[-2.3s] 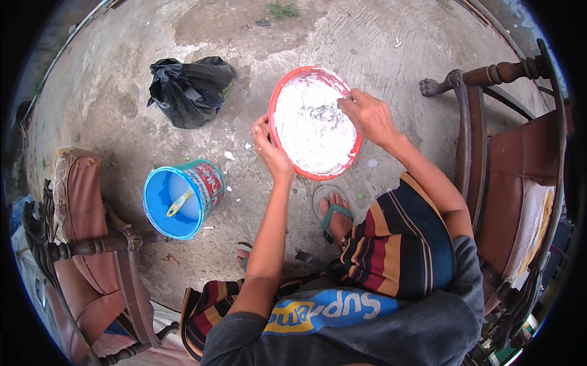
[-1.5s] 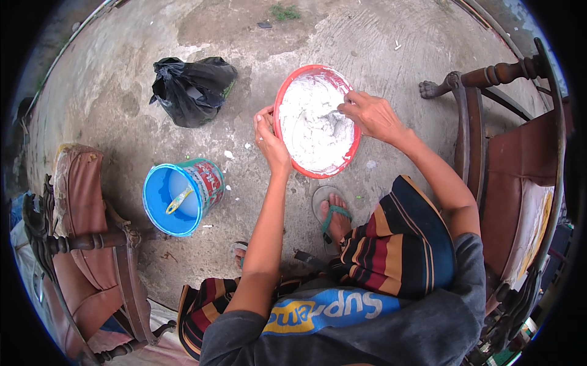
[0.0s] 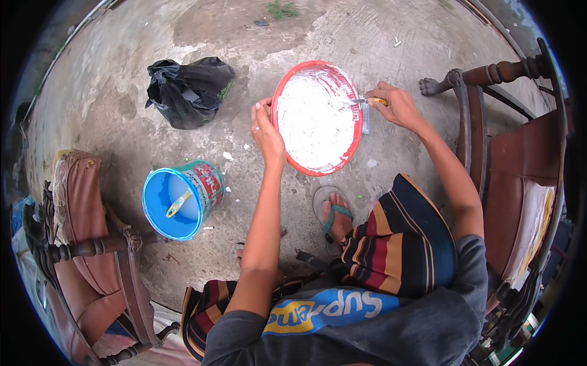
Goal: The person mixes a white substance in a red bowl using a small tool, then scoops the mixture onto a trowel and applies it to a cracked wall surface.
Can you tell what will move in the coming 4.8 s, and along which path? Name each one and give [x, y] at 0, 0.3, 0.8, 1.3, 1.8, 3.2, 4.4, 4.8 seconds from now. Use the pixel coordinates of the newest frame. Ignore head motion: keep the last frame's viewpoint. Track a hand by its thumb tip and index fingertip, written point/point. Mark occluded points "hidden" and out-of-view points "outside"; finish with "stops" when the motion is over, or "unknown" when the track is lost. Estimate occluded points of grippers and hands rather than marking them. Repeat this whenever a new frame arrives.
yellow-handled putty knife: [366, 101] [371, 111] [369, 119] [354, 166] [346, 132] [333, 116] [305, 114] [305, 104]
left hand: [256, 103]/[274, 99] [255, 108]/[274, 102] [256, 115]/[274, 109] [264, 130]/[279, 120] [256, 132]/[271, 123] [248, 131]/[266, 117] [244, 129]/[264, 117] [242, 124]/[264, 115]
right hand: [374, 102]/[370, 95] [377, 113]/[374, 106] [374, 123]/[372, 116] [352, 169]/[352, 165] [354, 138]/[350, 128] [336, 121]/[334, 114] [313, 120]/[308, 110] [312, 108]/[305, 97]

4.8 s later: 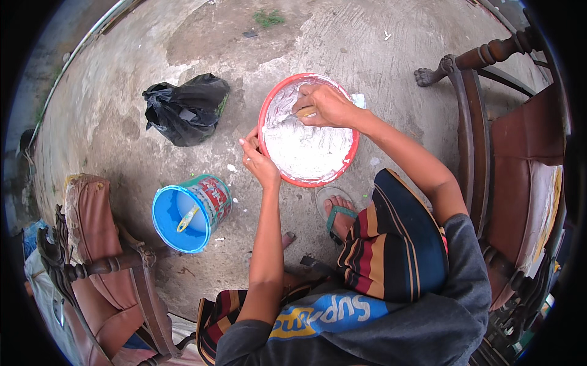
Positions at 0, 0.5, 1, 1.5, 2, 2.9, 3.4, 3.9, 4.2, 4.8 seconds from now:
red plastic bowl: [308, 130] [308, 130] [310, 129] [311, 129] [314, 128] [311, 130] [315, 132] [318, 128] [315, 127] [320, 133]
yellow-handled putty knife: [299, 113] [303, 141] [309, 134] [335, 141] [341, 97] [340, 126] [353, 122] [337, 102] [367, 127] [337, 144]
left hand: [239, 140]/[261, 128] [237, 139]/[261, 127] [241, 136]/[263, 124] [244, 133]/[264, 124] [248, 131]/[267, 122] [249, 141]/[266, 130] [254, 146]/[269, 136] [258, 134]/[277, 128] [251, 139]/[270, 131] [259, 146]/[275, 139]
right hand: [306, 117]/[297, 106] [313, 148]/[302, 141] [318, 141]/[315, 135] [341, 145]/[336, 138] [350, 103]/[345, 94] [336, 126]/[335, 125] [358, 127]/[354, 118] [353, 106]/[338, 99] [369, 130]/[367, 125] [336, 145]/[335, 148]

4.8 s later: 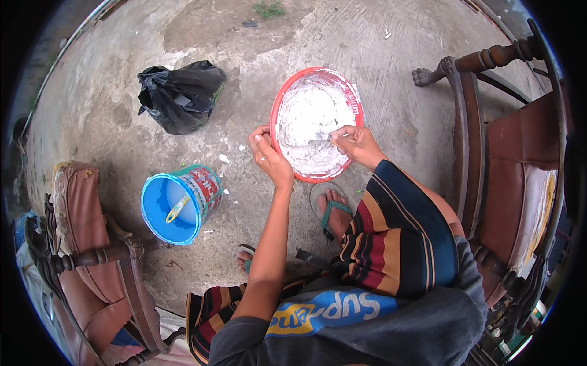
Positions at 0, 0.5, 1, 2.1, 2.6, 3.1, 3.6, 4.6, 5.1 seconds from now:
red plastic bowl: [316, 125] [313, 123] [284, 123] stops
yellow-handled putty knife: [332, 137] [345, 129] [305, 125] [319, 119] [320, 161] [330, 88] [336, 97] [331, 164] [322, 119]
left hand: [254, 136]/[270, 130] [248, 133]/[266, 129] [220, 138]/[236, 131] [227, 131]/[244, 127] [229, 133]/[247, 131] [224, 125]/[246, 123] [226, 125]/[247, 124] [238, 135]/[253, 132] [229, 133]/[244, 130]
right hand: [332, 139]/[330, 142] [345, 134]/[349, 130] [308, 132]/[307, 123] [325, 128]/[324, 120] [325, 165]/[319, 156] [336, 93]/[335, 85] [343, 102]/[340, 94] [329, 166]/[328, 166] [328, 123]/[328, 115]

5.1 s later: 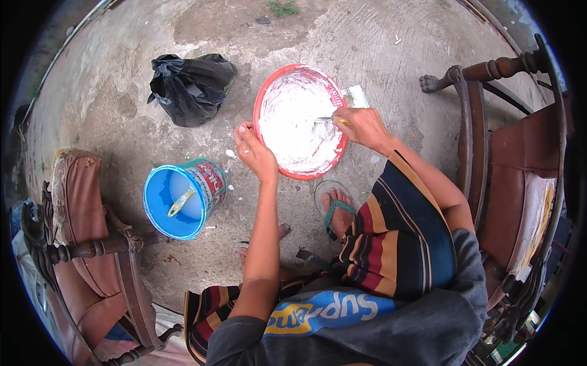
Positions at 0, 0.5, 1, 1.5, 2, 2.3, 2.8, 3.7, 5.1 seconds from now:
red plastic bowl: [301, 122] [303, 119] [300, 119] [307, 120] [295, 124] [290, 127] [294, 125] stops
yellow-handled putty knife: [332, 119] [318, 146] [341, 127] [324, 150] [293, 133] [317, 133] [314, 139] [319, 141] [310, 109]
left hand: [241, 127]/[255, 126] [244, 121]/[258, 120] [238, 125]/[258, 126] [247, 129]/[266, 127] [225, 144]/[246, 130] [226, 153]/[244, 138] [232, 148]/[249, 135] [233, 143]/[252, 128] [226, 146]/[245, 131]
right hand: [338, 124]/[339, 116] [325, 149]/[325, 141] [345, 133]/[346, 128] [326, 145]/[323, 149] [300, 139]/[294, 130] [322, 137]/[315, 129] [318, 144]/[314, 136] [319, 145]/[320, 140] [313, 114]/[312, 107]

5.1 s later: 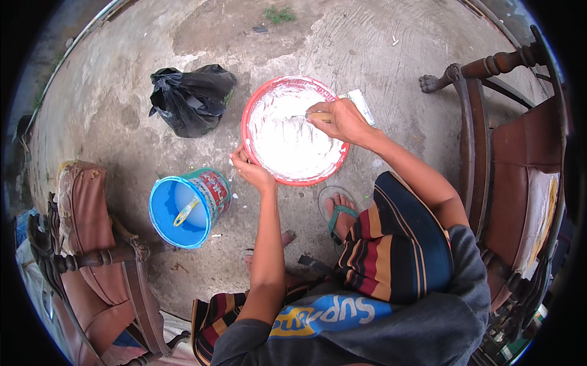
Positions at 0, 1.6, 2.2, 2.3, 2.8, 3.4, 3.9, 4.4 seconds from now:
yellow-handled putty knife: [310, 116] [286, 123] [288, 112] [287, 122] [291, 129] [286, 123] [326, 122] [333, 153]
left hand: [229, 155]/[247, 140] [228, 149]/[247, 136] [231, 147]/[252, 135] [231, 146]/[253, 136] [229, 145]/[250, 137] [226, 143]/[251, 136] [230, 147]/[249, 136] [242, 144]/[260, 134]
right hand: [313, 121]/[312, 114] [300, 132]/[291, 121] [299, 125]/[293, 113] [298, 132]/[292, 122] [299, 134]/[295, 125] [297, 130]/[289, 121] [336, 126]/[329, 117] [337, 158]/[336, 150]

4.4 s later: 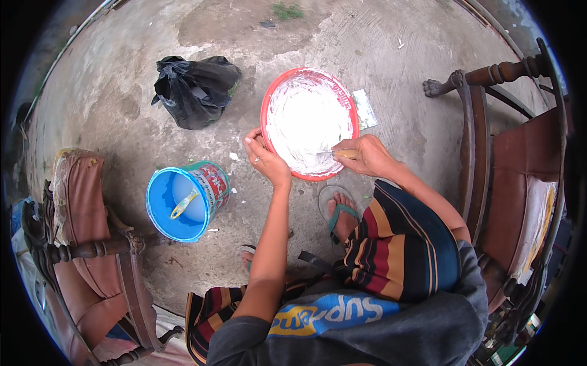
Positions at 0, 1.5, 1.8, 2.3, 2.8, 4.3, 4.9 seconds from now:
red plastic bowl: [310, 124] [311, 122] [311, 116] [310, 111] [313, 111] [314, 114] [316, 116]
yellow-handled putty knife: [335, 152] [351, 137] [352, 119] [343, 95] [352, 135] [372, 113] [373, 135]
left hand: [245, 139]/[262, 129] [247, 129]/[264, 127] [250, 126]/[267, 127] [245, 120]/[262, 119] [248, 121]/[266, 117] [256, 126]/[271, 119] [255, 132]/[273, 125]
right hand: [339, 157]/[338, 148] [350, 139]/[352, 141] [354, 125]/[356, 119] [356, 101]/[351, 91] [357, 140]/[353, 129] [378, 114]/[377, 110] [375, 138]/[375, 136]

